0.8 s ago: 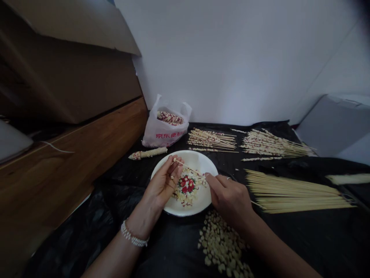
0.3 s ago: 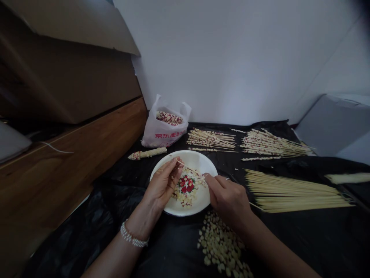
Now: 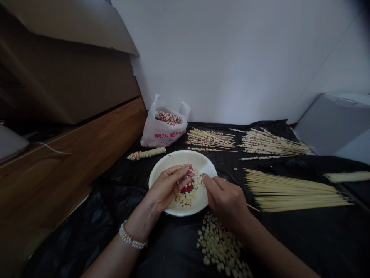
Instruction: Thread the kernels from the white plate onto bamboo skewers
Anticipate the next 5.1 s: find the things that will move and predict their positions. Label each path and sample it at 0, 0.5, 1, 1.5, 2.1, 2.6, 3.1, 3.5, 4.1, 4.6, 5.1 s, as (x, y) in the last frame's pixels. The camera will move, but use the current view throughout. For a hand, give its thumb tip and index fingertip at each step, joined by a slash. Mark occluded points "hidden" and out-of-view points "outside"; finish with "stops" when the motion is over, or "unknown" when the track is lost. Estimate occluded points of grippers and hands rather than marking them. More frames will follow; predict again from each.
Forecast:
left hand: (188, 169)/(191, 166) (185, 185)/(190, 158) (183, 171)/(185, 159) (172, 162)/(172, 154) (173, 162)/(173, 155) (171, 162)/(172, 156) (172, 163)/(173, 157) (172, 163)/(171, 155) stops

